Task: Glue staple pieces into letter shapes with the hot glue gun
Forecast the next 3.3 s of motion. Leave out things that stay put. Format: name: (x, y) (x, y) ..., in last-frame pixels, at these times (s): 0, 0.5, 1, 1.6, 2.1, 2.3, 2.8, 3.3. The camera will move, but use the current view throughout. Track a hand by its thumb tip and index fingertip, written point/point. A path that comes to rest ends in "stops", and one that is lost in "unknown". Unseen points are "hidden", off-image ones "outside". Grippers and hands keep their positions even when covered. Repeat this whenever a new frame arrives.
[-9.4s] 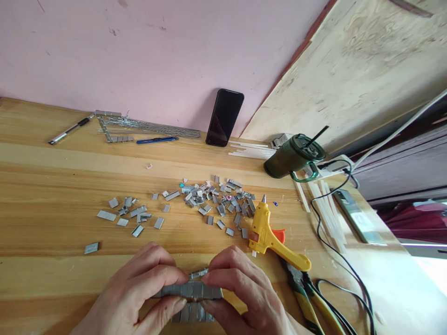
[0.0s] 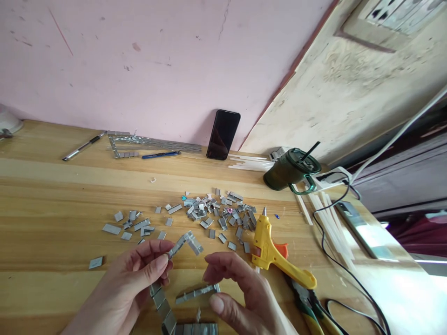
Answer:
hook-shaped glued staple letter: (166, 270) (169, 267) (174, 265) (181, 250) (182, 252) (180, 255) (178, 257) (179, 258)
left hand: (166, 253)/(168, 247) (170, 250)/(169, 244) (173, 258)/(172, 241) (157, 239)/(158, 223) (162, 235)/(161, 217) stops
right hand: (213, 302)/(205, 263) (171, 331)/(178, 311) (185, 307)/(184, 303) (197, 269)/(197, 276) (198, 261)/(197, 262) (198, 260)/(198, 261) (198, 259)/(199, 259) (197, 263)/(196, 255)

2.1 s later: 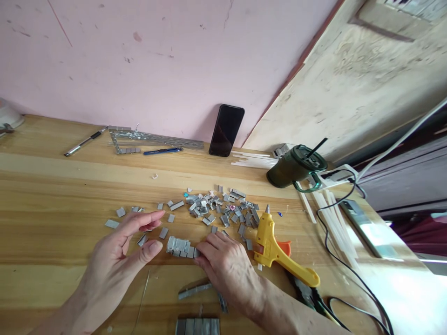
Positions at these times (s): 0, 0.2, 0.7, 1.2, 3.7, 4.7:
left hand: (164, 232)/(163, 213) (161, 233)/(162, 215) (162, 232)/(162, 217) (163, 234)/(164, 216) outside/(175, 320) (178, 290)/(180, 307)
right hand: (200, 257)/(199, 258) (200, 256)/(200, 258) (200, 255)/(201, 255) (199, 259)/(198, 251) (227, 293)/(228, 309) (219, 285)/(214, 288)

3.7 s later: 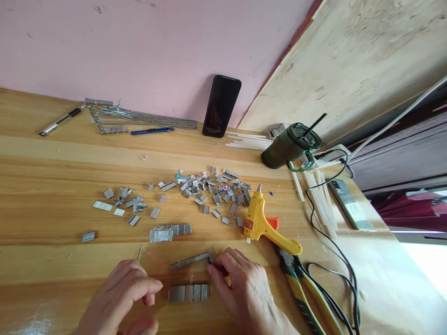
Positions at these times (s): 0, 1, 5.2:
L-shaped glued staple letter: (194, 259) (190, 262) (177, 291)
left hand: (156, 308)/(164, 287) (170, 263)/(172, 277) (171, 290)/(184, 282)
right hand: (216, 263)/(218, 276) (210, 257)/(205, 260) (212, 290)/(206, 270)

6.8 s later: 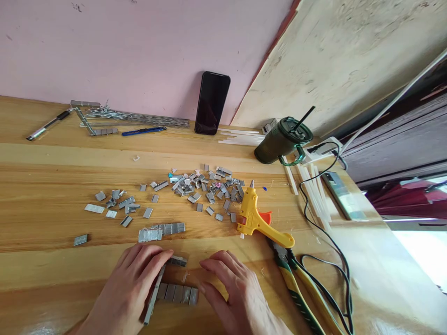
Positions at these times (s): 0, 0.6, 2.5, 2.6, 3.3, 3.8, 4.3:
L-shaped glued staple letter: (160, 274) (161, 272) hidden (188, 327) (149, 269) (147, 263) (160, 263)
wide glued staple strip: (177, 293) (177, 293) hidden (187, 302) (175, 294) (176, 258) (182, 258)
left hand: (149, 273)/(174, 255) (153, 273)/(147, 280) unknown
right hand: (205, 277)/(199, 271) (205, 277)/(200, 270) (179, 329)/(174, 333) (186, 305)/(176, 301) (190, 298)/(191, 293) (189, 260)/(188, 257) (190, 261)/(189, 256)

